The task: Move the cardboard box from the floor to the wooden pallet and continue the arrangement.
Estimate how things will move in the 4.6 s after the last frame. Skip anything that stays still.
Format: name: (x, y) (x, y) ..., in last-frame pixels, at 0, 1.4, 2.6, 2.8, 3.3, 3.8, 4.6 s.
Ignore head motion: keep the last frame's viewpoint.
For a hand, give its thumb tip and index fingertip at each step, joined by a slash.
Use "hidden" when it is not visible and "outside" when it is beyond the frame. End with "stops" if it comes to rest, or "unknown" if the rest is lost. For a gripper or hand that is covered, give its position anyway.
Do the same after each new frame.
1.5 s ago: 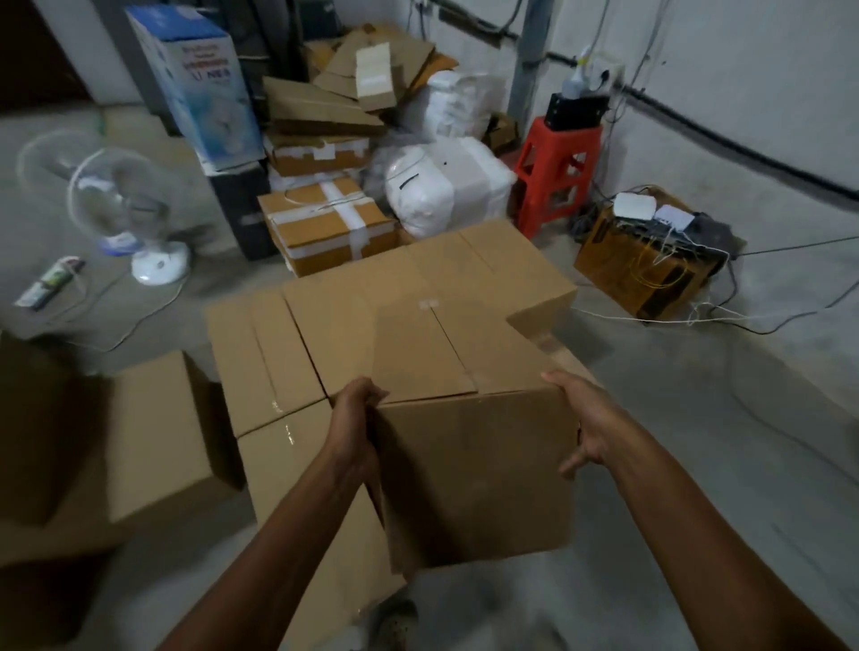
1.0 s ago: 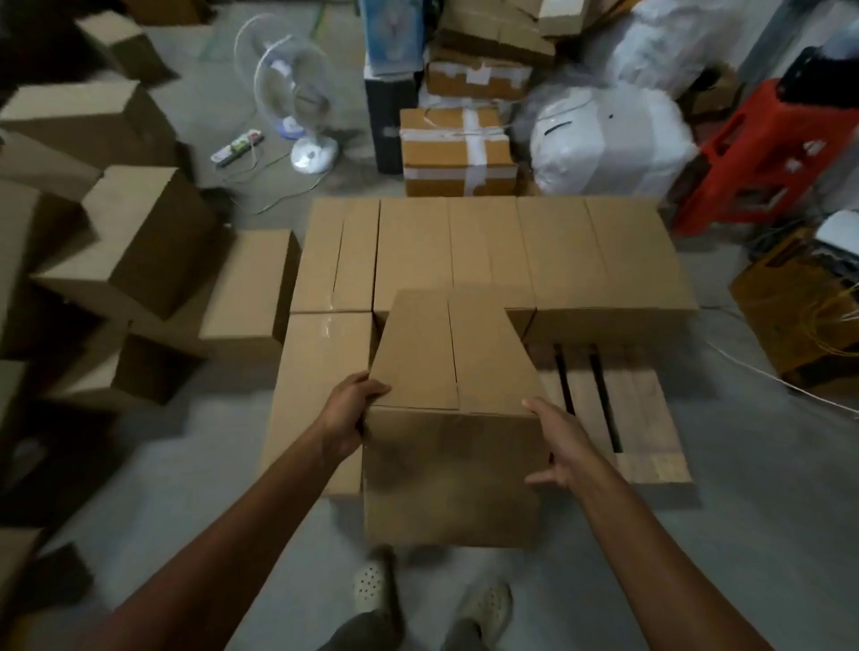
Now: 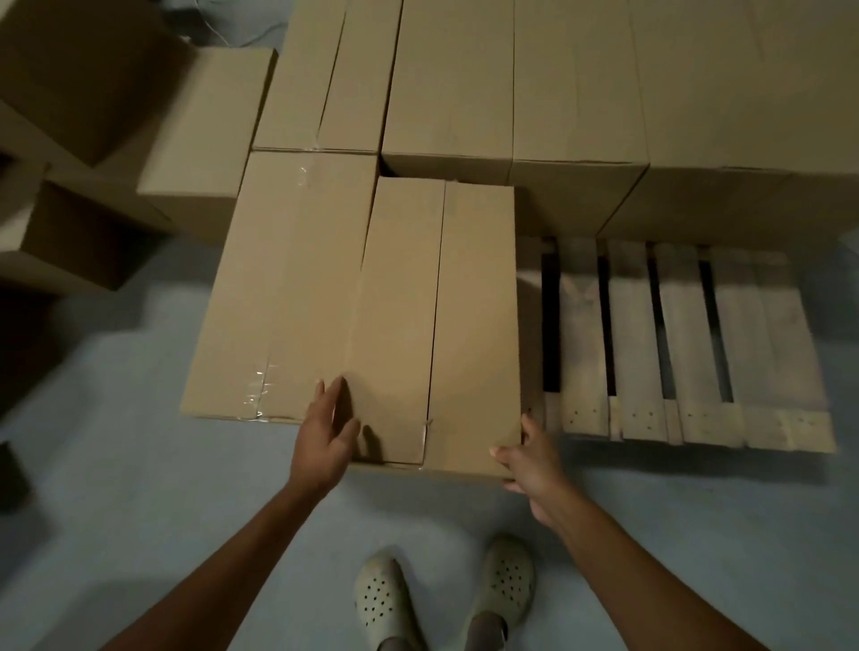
brown cardboard box: (434, 325) (431, 291) stops
left hand: (358, 417)/(339, 379) (346, 438)/(335, 353) (306, 402)/(258, 291) (182, 477)/(128, 289) unknown
right hand: (491, 451)/(514, 416) (459, 435)/(424, 371) (386, 421)/(426, 326) (324, 509)/(407, 340) unknown

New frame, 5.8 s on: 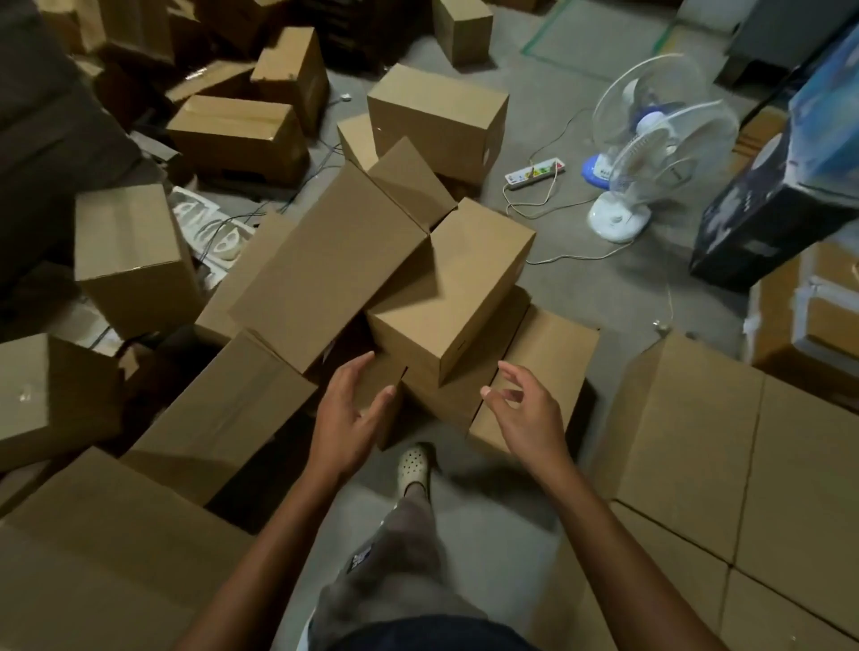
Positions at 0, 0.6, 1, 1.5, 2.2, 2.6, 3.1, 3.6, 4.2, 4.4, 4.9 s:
brown cardboard box: (454, 285) (454, 285) (467, 287) (485, 291) (507, 317) (518, 331) (506, 369) (682, 590) hidden hidden outside
left hand: (391, 384)/(372, 352) (418, 297)/(410, 289) (427, 325)/(420, 315) (430, 320)/(419, 313) (481, 222)/(484, 241) (461, 259)/(479, 254) unknown
right hand: (485, 387)/(499, 361) (454, 316)/(465, 315) (459, 339)/(466, 352) (497, 351)/(502, 362) (589, 266)/(591, 282) (639, 259)/(628, 269) (592, 337)/(653, 291) outside unknown

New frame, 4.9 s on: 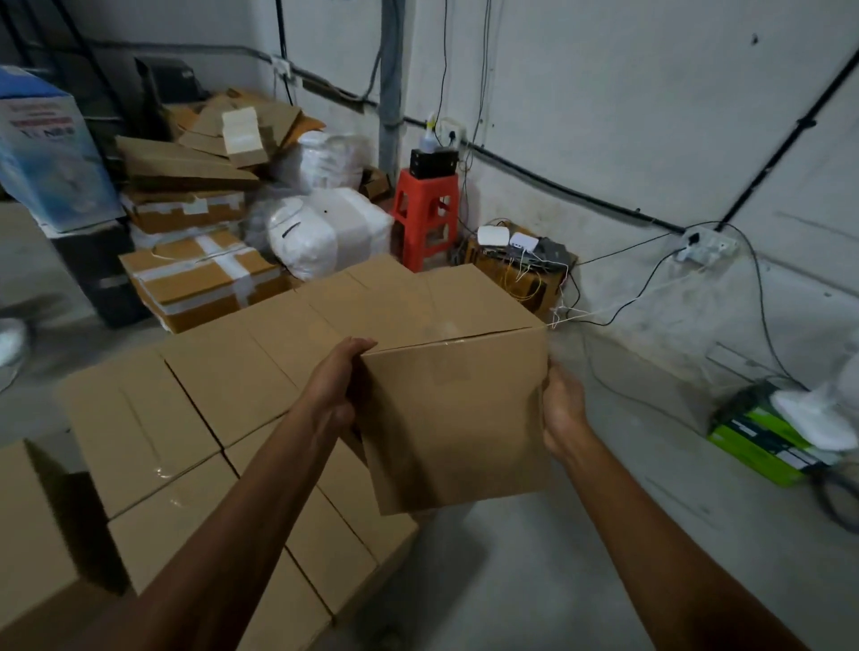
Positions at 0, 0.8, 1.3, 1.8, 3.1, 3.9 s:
brown cardboard box: (452, 389) (473, 368) (443, 403) (416, 447) (412, 459) (390, 438)
left hand: (378, 341)/(381, 352) (454, 353)/(446, 351) (439, 426)/(425, 414) (419, 490)/(411, 504) (422, 547)/(431, 537) (402, 526)/(412, 526)
right hand: (548, 360)/(520, 362) (504, 307)/(502, 329) (491, 376)/(487, 379) (484, 451)/(478, 439) (493, 493)/(480, 482) (467, 464)/(462, 449)

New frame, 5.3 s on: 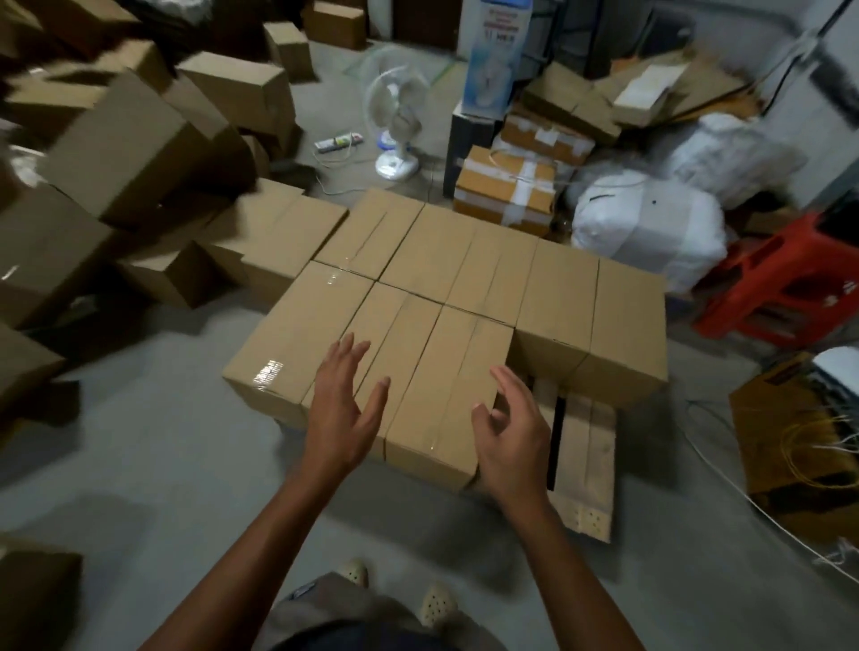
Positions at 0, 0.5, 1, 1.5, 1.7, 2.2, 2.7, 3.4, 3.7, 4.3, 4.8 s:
brown cardboard box: (121, 148) (121, 148) (121, 148) (121, 148) (121, 148) (121, 148) (121, 148) (121, 148) (137, 145) (141, 147) (114, 95)
left hand: (386, 379)/(369, 342) (255, 462)/(227, 408) outside outside outside outside outside (92, 42)/(89, 40) (122, 40)/(121, 57) (104, 36)/(114, 56) (16, 1)/(35, 23)
right hand: (477, 403)/(493, 365) (338, 416)/(349, 368) (70, 383)/(86, 346) outside outside outside/(14, 83) (52, 75)/(74, 72) (139, 66)/(157, 73) (170, 89)/(185, 101) (172, 98)/(183, 118) (104, 35)/(125, 55)

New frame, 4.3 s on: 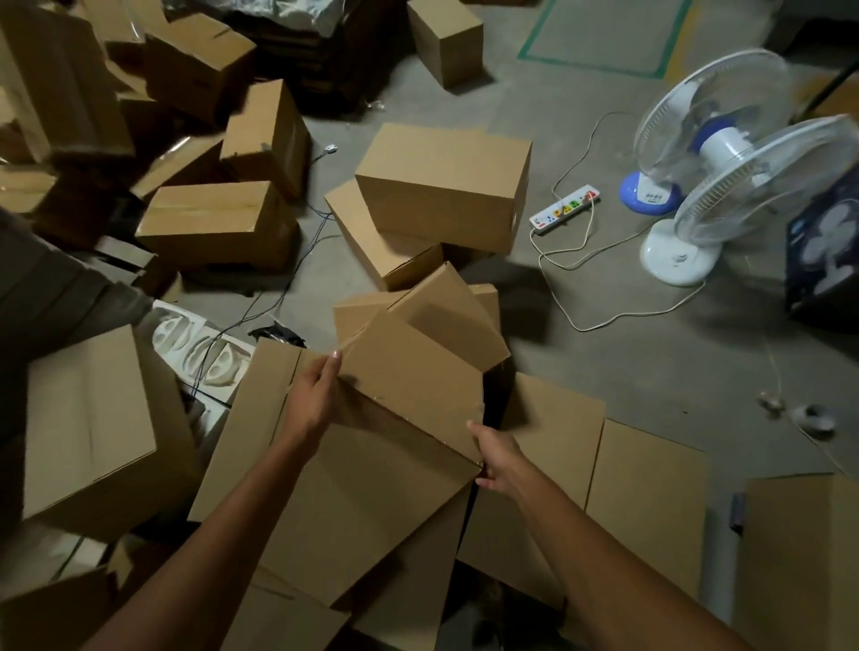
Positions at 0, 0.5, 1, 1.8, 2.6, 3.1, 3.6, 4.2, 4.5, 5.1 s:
brown cardboard box: (376, 450) (350, 482) outside hidden hidden hidden hidden hidden hidden hidden
left hand: (337, 347)/(350, 361) (156, 462)/(213, 484) outside unknown
right hand: (468, 418)/(478, 436) (414, 514)/(441, 488) unknown

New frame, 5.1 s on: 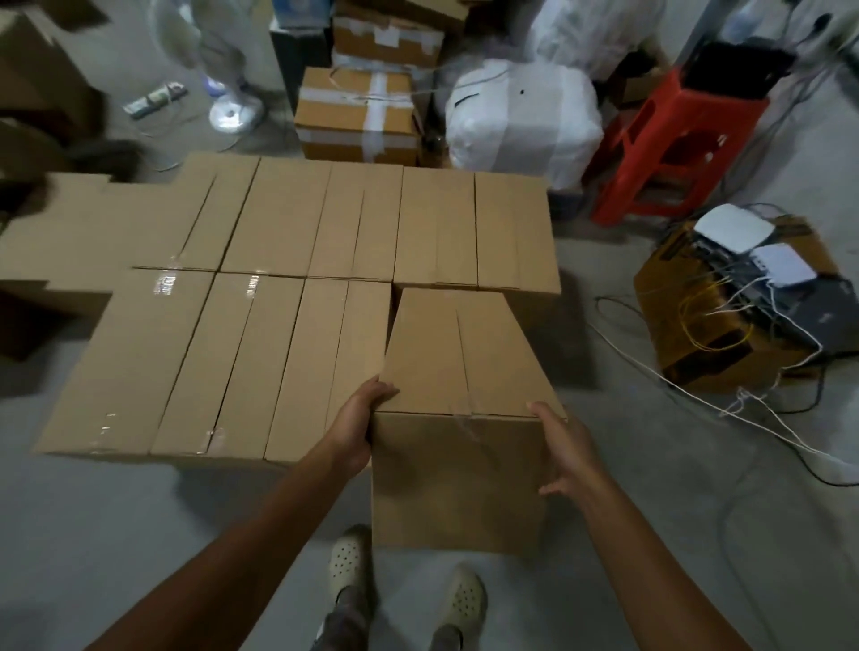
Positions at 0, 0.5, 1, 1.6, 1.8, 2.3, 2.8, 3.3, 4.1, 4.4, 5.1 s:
brown cardboard box: (460, 416) (446, 392) (439, 401) (434, 375) stops
left hand: (396, 389)/(407, 379) (394, 432)/(397, 406) (373, 455)/(392, 460) (349, 454)/(365, 474) (353, 447)/(374, 461) (352, 444)/(376, 460) (378, 430)/(371, 431) (393, 393)/(372, 352) outside outside outside
right hand: (527, 399)/(540, 403) (493, 429)/(504, 417) (479, 484)/(491, 458) (472, 466)/(479, 441) (470, 456)/(485, 430) (470, 456)/(483, 431) (465, 453)/(477, 430) (470, 405)/(486, 366) outside/(354, 619) outside outside

